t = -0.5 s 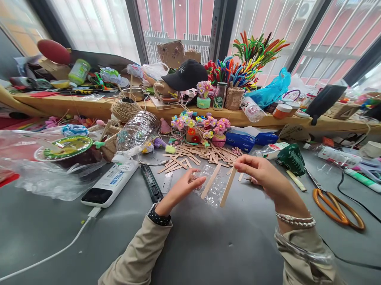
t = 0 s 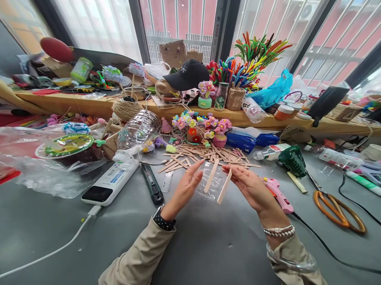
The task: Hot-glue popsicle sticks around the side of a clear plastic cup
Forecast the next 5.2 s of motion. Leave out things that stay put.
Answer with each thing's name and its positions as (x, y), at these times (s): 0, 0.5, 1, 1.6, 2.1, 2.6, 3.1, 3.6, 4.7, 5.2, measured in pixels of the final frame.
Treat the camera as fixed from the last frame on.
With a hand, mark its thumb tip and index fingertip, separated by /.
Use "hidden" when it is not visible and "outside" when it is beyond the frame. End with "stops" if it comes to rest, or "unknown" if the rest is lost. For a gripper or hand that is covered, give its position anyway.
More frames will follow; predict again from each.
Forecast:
wooden popsicle stick: (225, 187) (224, 186) (222, 187) (218, 184) (218, 183) (217, 183) (217, 182) (218, 180) stops
left hand: (202, 171)/(204, 160) (203, 175)/(213, 168) (208, 183)/(213, 170) (208, 184)/(215, 171) (209, 187)/(215, 171) unknown
right hand: (232, 168)/(224, 167) (233, 168)/(228, 167) (233, 168)/(231, 172) (225, 163)/(223, 167) (224, 162)/(222, 164) (224, 163)/(223, 166) (223, 163)/(225, 168) stops

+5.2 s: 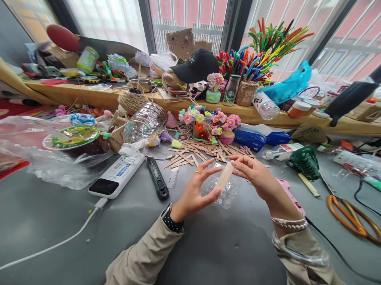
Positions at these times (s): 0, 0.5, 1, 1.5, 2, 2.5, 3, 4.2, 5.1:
clear plastic cup: (220, 187) (220, 187) (219, 186) (219, 187) (220, 186) (220, 186) (223, 179) (210, 167) (213, 168)
right hand: (232, 161)/(234, 167) (229, 166)/(227, 173) (225, 174)/(222, 179) (224, 174)/(222, 180) (225, 174)/(224, 181) (224, 174)/(224, 182) (228, 167)/(226, 171) (221, 176)/(219, 164) (222, 175)/(219, 165)

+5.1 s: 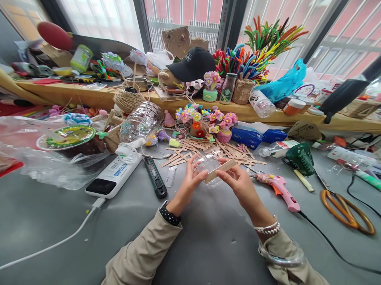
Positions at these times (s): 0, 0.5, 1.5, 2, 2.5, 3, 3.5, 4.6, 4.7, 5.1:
clear plastic cup: (210, 166) (209, 166) (211, 169) (208, 167) (209, 168) (209, 168) (207, 166) (208, 171) (203, 173) (202, 178)
wooden popsicle stick: (220, 172) (222, 170) (223, 170) (223, 170) (222, 169) (222, 169) (222, 170) (185, 180) (182, 181) (181, 183)
left hand: (206, 170)/(197, 155) (212, 176)/(195, 154) (211, 177)/(198, 156) (213, 176)/(196, 155) (211, 173)/(196, 156) (211, 173)/(197, 156) (210, 174)/(197, 155) (179, 161)/(188, 149) (174, 162)/(187, 149) (176, 164)/(191, 153)
right hand: (219, 172)/(216, 163) (220, 172)/(218, 161) (224, 169)/(220, 162) (221, 174)/(219, 161) (217, 175)/(216, 163) (217, 176)/(215, 163) (216, 177)/(214, 164) (204, 189)/(231, 153) (201, 192)/(221, 157) (198, 196)/(217, 162)

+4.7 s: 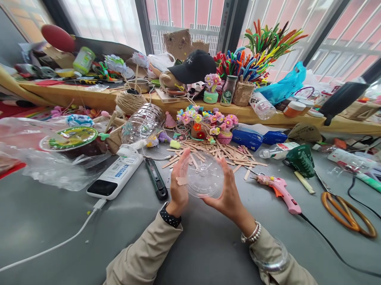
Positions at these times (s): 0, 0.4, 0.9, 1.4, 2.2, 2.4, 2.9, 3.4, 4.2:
clear plastic cup: (204, 175) (203, 179) (208, 174) (210, 173) (209, 172) (210, 171) (210, 172) (219, 161) (211, 167)
wooden popsicle stick: (183, 183) (182, 185) (192, 172) (194, 171) (198, 168) (199, 168) (199, 168) (208, 167) (222, 166)
left hand: (176, 163)/(188, 151) (177, 165)/(193, 154) (178, 161)/(192, 153) (202, 169)/(204, 164) (191, 162)/(201, 162) (188, 161)/(200, 161) (189, 163)/(200, 162) (187, 159)/(198, 161) (214, 178)/(199, 157)
right hand: (202, 194)/(223, 159) (199, 198)/(218, 164) (207, 185)/(226, 162) (209, 183)/(223, 164) (211, 182)/(224, 163) (212, 181)/(225, 162) (212, 181)/(223, 161) (216, 177)/(238, 150) (225, 172)/(228, 153)

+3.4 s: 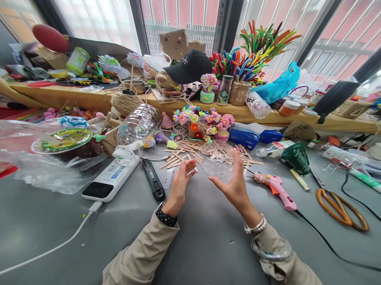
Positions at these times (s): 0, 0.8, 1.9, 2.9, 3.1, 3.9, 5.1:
clear plastic cup: (215, 161) (208, 166) (176, 145) (191, 155) (193, 157) (200, 160) (205, 167)
wooden popsicle stick: (205, 167) (219, 166) (158, 144) (193, 150) (199, 152) (209, 156) (212, 162)
wooden popsicle stick: hidden hidden hidden (230, 150) (210, 155) (212, 159) (215, 163)
left hand: (184, 159)/(195, 161) (211, 178)/(196, 157) (162, 154)/(178, 148) (192, 163)/(181, 152) (196, 165)/(183, 154) (203, 170)/(191, 158) (210, 178)/(198, 158)
right hand: (212, 177)/(234, 150) (221, 171)/(225, 153) (207, 172)/(206, 175) (227, 158)/(226, 157) (212, 166)/(213, 159) (210, 171)/(217, 149) (212, 175)/(225, 152)

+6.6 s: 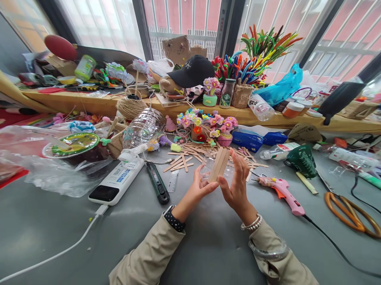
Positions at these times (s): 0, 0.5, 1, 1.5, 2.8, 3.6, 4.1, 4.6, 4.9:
clear plastic cup: (212, 171) (214, 169) (213, 172) (212, 172) (211, 169) (202, 167) (203, 169) (201, 171) (202, 172)
wooden popsicle stick: (219, 165) (221, 165) (219, 165) (219, 166) (220, 164) (215, 165) (218, 170) (213, 174) (215, 172)
wooden popsicle stick: (223, 166) (225, 167) (224, 168) (223, 168) (225, 166) (218, 166) (221, 171) (227, 174) (228, 179)
left hand: (216, 182)/(205, 164) (211, 177)/(207, 164) (219, 186)/(206, 164) (218, 186)/(205, 165) (213, 179)/(200, 163) (208, 173)/(193, 160) (211, 177)/(192, 161) (210, 179)/(190, 159) (211, 177)/(193, 156)
right hand: (220, 177)/(234, 155) (222, 176)/(237, 155) (222, 176)/(236, 154) (221, 177)/(235, 155) (221, 175)/(236, 155) (219, 171)/(221, 154) (222, 170)/(223, 157) (229, 168)/(232, 161) (232, 170)/(233, 162)

